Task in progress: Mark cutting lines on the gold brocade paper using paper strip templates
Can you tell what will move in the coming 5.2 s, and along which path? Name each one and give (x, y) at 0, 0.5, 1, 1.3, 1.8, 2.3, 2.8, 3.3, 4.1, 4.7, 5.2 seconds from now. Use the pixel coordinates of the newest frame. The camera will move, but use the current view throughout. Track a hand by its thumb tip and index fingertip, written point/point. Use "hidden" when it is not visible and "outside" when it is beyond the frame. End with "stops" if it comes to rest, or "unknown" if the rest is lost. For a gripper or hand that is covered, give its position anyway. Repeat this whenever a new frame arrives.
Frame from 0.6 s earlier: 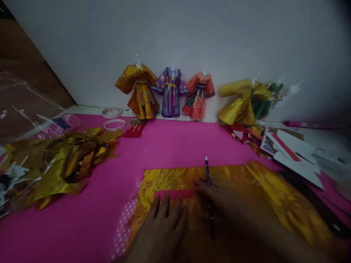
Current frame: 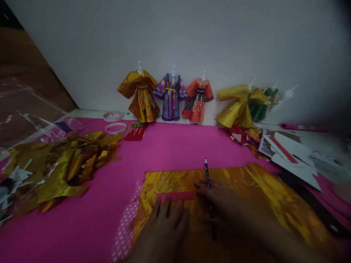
dark blue marking pencil: (210, 197) (207, 194) (193, 165) (182, 168) (187, 160) (194, 155) (183, 167) (185, 162) (194, 151) (209, 157) (217, 206)
left hand: (178, 240)/(186, 211) (183, 260)/(188, 213) (185, 245)/(188, 211) (185, 234)/(188, 210) (182, 228)/(187, 212) (182, 228)/(188, 212) (187, 229)/(191, 210) (186, 228)/(188, 211) (187, 237)/(187, 210) (195, 262)/(188, 212) (183, 236)/(189, 213)
right hand: (204, 214)/(194, 195) (200, 210)/(192, 193) (188, 158)/(186, 169) (164, 173)/(168, 171) (168, 169)/(172, 172) (176, 162)/(181, 168) (164, 185)/(167, 189) (165, 176)/(171, 181) (177, 158)/(182, 163) (190, 156)/(187, 158) (208, 191)/(202, 190)

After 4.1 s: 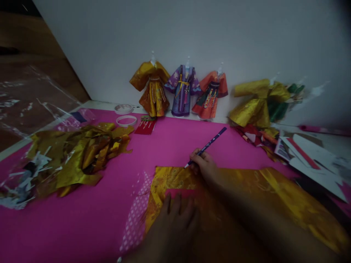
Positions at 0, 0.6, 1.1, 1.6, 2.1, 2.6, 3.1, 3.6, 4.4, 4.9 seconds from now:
dark blue marking pencil: (206, 148) (223, 155) (229, 207) (188, 159) (179, 160) (178, 161) (177, 161) (176, 161) (177, 160) (178, 158)
left hand: (195, 234)/(196, 206) (204, 259)/(197, 209) (191, 232)/(197, 210) (195, 231)/(201, 212) (194, 230)/(202, 209) (194, 229)/(201, 209) (195, 229)/(201, 209) (194, 230)/(201, 208) (198, 223)/(199, 208) (198, 224)/(199, 209)
right hand: (189, 154)/(193, 159) (203, 153)/(199, 154) (220, 190)/(213, 189) (171, 172)/(175, 176) (164, 179)/(169, 180) (164, 180)/(169, 180) (163, 180)/(168, 180) (163, 180)/(167, 180) (165, 177)/(169, 178) (166, 176)/(169, 177)

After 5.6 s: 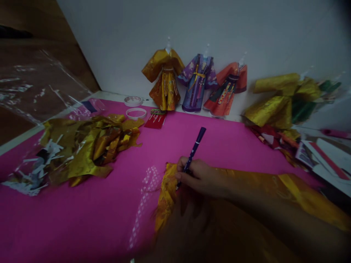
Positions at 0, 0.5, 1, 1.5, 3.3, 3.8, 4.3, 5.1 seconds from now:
dark blue marking pencil: (191, 157) (191, 158) (193, 156) (194, 155) (197, 156) (199, 157) (202, 156) (214, 158)
left hand: (211, 225)/(211, 207) (210, 227)/(211, 210) (210, 227)/(212, 210) (210, 231)/(213, 211) (207, 238)/(213, 212) unknown
right hand: (176, 176)/(181, 178) (176, 177)/(181, 178) (178, 172)/(183, 174) (179, 172)/(184, 174) (181, 173)/(185, 174) (183, 173)/(187, 175) (186, 174)/(190, 175) (196, 174)/(201, 177)

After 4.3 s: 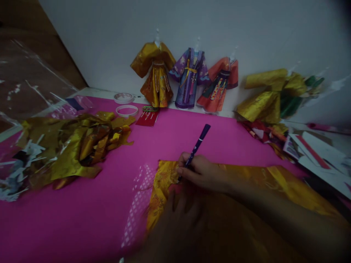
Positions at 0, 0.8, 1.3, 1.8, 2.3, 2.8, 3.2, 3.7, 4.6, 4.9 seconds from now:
dark blue marking pencil: (194, 153) (205, 154) (213, 155) (220, 156) (228, 158) (231, 158) (233, 158) (259, 229) (252, 238) (247, 234)
left hand: (202, 228)/(203, 207) (204, 234)/(203, 208) (206, 248)/(202, 206) (205, 247)/(203, 207) (204, 244)/(204, 206) (203, 247)/(204, 207) (203, 243)/(204, 208) (208, 255)/(204, 207) (215, 255)/(206, 204) (215, 251)/(205, 207)
right hand: (177, 170)/(181, 172) (188, 171)/(192, 173) (195, 171)/(200, 174) (200, 171)/(204, 175) (207, 170)/(212, 175) (211, 170)/(215, 176) (213, 170)/(216, 175) (221, 203)/(215, 206) (220, 208)/(218, 210) (219, 208)/(217, 210)

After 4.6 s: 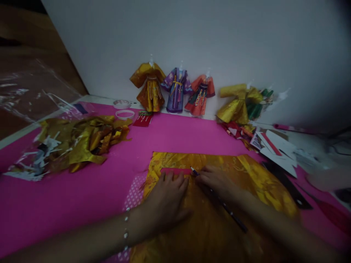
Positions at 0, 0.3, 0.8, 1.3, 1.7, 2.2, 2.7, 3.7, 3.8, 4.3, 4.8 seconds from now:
dark blue marking pencil: (218, 199) (216, 198) (212, 196) (215, 193) (212, 147) (207, 150) (206, 150) (206, 150) (206, 150) (209, 148) (216, 169)
left hand: (193, 212)/(188, 182) (192, 208)/(187, 183) (195, 198)/(188, 177) (191, 199)/(186, 177) stops
right hand: (198, 183)/(197, 186) (197, 183)/(197, 186) (198, 186)/(197, 186) (200, 183)/(198, 185) (196, 157)/(194, 160) (194, 162)/(196, 161) (194, 163)/(196, 162) (195, 163)/(196, 162) (195, 163)/(196, 162) (195, 160)/(197, 160) (199, 160)/(193, 162)

